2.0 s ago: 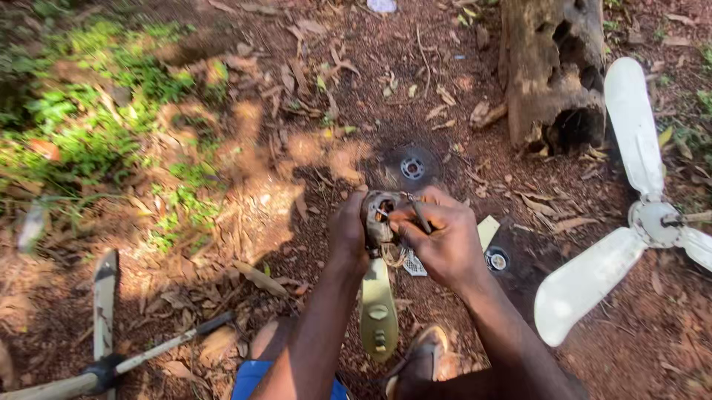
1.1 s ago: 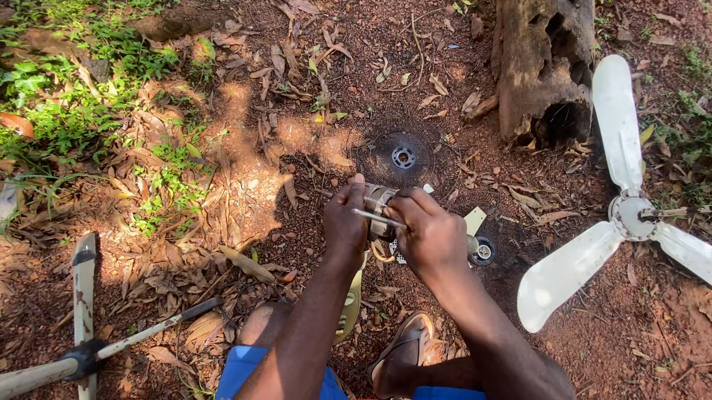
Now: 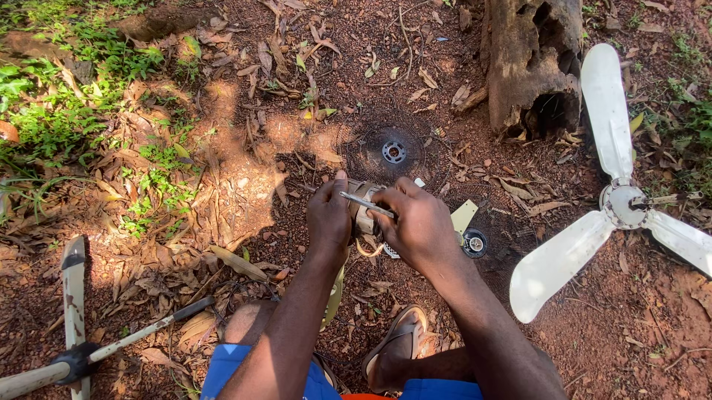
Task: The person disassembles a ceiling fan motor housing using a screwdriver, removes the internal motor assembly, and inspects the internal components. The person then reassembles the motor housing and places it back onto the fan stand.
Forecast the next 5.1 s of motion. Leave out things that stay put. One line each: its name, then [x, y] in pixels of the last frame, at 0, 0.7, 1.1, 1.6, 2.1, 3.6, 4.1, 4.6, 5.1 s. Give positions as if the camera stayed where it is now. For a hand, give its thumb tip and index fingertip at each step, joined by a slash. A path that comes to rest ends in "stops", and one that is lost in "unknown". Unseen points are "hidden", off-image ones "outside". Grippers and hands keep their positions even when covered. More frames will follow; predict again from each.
fan motor with olive-green control housing: [360, 224] [328, 226] [302, 224] stops
screwdriver with black and yellow handle: [378, 209] [516, 174] [393, 186] [392, 140] [382, 182] [381, 177] [393, 183] [395, 182] [389, 178]
left hand: [337, 178]/[351, 188] [296, 165]/[303, 174] [275, 185]/[263, 163] [249, 157]/[259, 161] [260, 163]/[278, 174] [254, 161]/[262, 163] [266, 165]/[285, 178] [270, 168]/[288, 178] [266, 165]/[281, 175]
right hand: [373, 219]/[379, 205] [510, 128]/[500, 132] [404, 199]/[403, 179] [413, 184]/[413, 154] [429, 195]/[435, 170] [425, 188]/[428, 166] [440, 166]/[450, 152] [432, 176]/[440, 155] [429, 182]/[440, 157]

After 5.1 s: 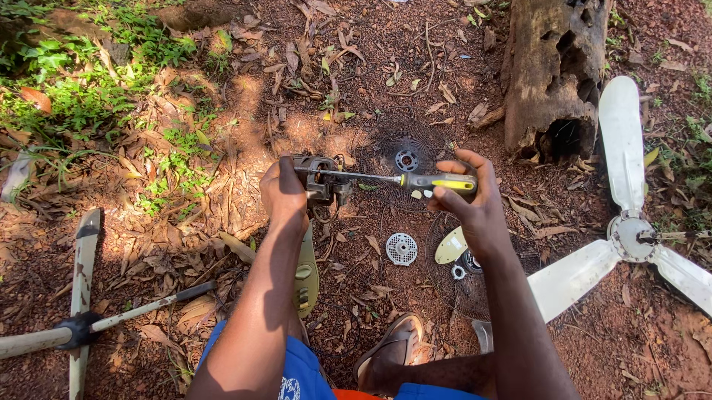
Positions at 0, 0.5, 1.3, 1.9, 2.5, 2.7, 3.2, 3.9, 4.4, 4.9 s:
fan motor with olive-green control housing: [311, 213] [309, 214] [312, 217] [352, 230] [358, 235] [358, 237] [361, 240] [351, 242] [135, 216] [194, 200]
screwdriver with black and yellow handle: [403, 180] [400, 182] [498, 139] [380, 192] [395, 188] [398, 188] [393, 196] [401, 176] [179, 124] [242, 129]
left hand: [286, 157]/[299, 168] [284, 156]/[301, 172] [285, 158]/[291, 158] [285, 148]/[336, 157] [328, 160]/[348, 161] [333, 166]/[350, 167] [325, 179]/[336, 176] outside outside [149, 269]/[140, 257]
right hand: [441, 187]/[454, 165] [437, 186]/[455, 158] [486, 180]/[475, 168] [365, 218]/[359, 198] [377, 214]/[372, 208] [379, 216]/[385, 179] [379, 228]/[379, 182] [379, 213]/[380, 167] [170, 172]/[160, 115] [232, 165]/[235, 153]

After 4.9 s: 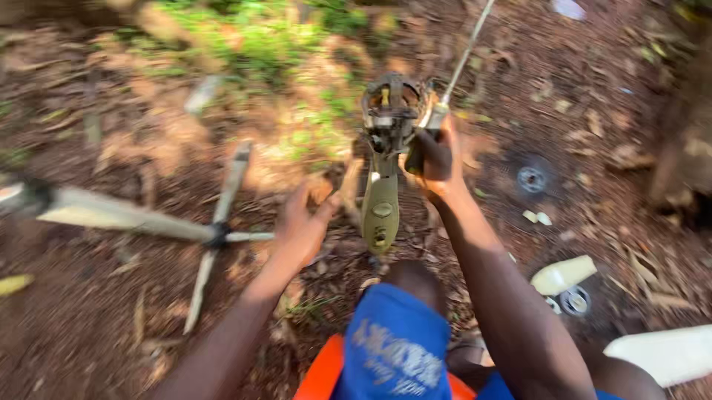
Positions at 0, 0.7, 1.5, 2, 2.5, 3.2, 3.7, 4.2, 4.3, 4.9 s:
fan motor with olive-green control housing: [385, 159] [448, 227] [458, 239] [458, 239] [458, 239] [458, 239] [458, 239] [456, 245] [452, 245] [474, 248]
screwdriver with black and yellow handle: [442, 108] [477, 212] [477, 176] [148, 176] [150, 107] [490, 108] [530, 187] hidden hidden hidden
fan stand with pole and cross base: [161, 224] [161, 224] [161, 224] [161, 224] [207, 202] [398, 164] [392, 164] [383, 156] stops
left hand: [330, 206]/[321, 193] [451, 232]/[442, 217] [301, 269]/[299, 258] [125, 226]/[88, 202] [176, 124]/[172, 126] [447, 115]/[447, 100] [416, 128]/[390, 97] [428, 253]/[425, 241] [430, 255]/[428, 239] [435, 264]/[432, 260]
right hand: [419, 138]/[424, 128] [467, 219]/[462, 214] [455, 180]/[437, 179] [119, 198]/[128, 156] [107, 127]/[106, 95] [447, 105]/[467, 84] [516, 173]/[500, 187] [446, 257]/[450, 262] [437, 252]/[444, 257] [464, 251]/[466, 256]

